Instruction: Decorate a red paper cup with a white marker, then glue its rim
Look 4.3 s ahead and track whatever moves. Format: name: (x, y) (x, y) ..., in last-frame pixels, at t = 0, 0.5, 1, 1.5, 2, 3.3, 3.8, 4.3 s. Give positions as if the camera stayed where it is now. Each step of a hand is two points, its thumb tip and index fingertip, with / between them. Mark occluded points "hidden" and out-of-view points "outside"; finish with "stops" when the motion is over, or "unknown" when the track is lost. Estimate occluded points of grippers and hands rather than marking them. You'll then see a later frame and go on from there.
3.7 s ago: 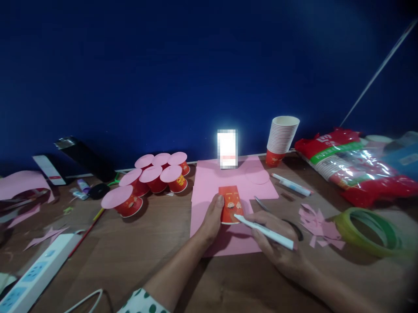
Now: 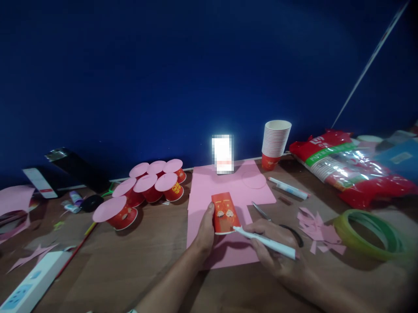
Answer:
right hand: (254, 235)/(246, 235) (255, 235)/(247, 233) (253, 235)/(242, 227) (253, 235)/(242, 226) (254, 238)/(244, 227) (252, 239)/(244, 227) stops

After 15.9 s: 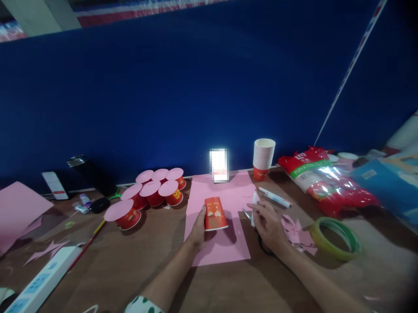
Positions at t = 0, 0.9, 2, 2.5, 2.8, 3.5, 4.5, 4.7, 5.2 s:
red paper cup: (215, 214) (214, 212) (215, 213) (214, 214) (214, 215) (217, 217) (220, 222) stops
white marker: (253, 210) (259, 203) (257, 206) (254, 210) (245, 209) (252, 217) (246, 226) stops
left hand: (205, 204)/(218, 209) (203, 204)/(216, 209) (205, 205)/(216, 208) (202, 204)/(217, 205) (204, 204)/(217, 208) (208, 206)/(217, 209) (213, 210)/(221, 212) stops
right hand: (256, 212)/(248, 206) (259, 206)/(252, 199) (258, 210)/(250, 203) (258, 213)/(249, 206) (250, 212)/(242, 205) (245, 213)/(244, 213) (239, 225)/(234, 221) stops

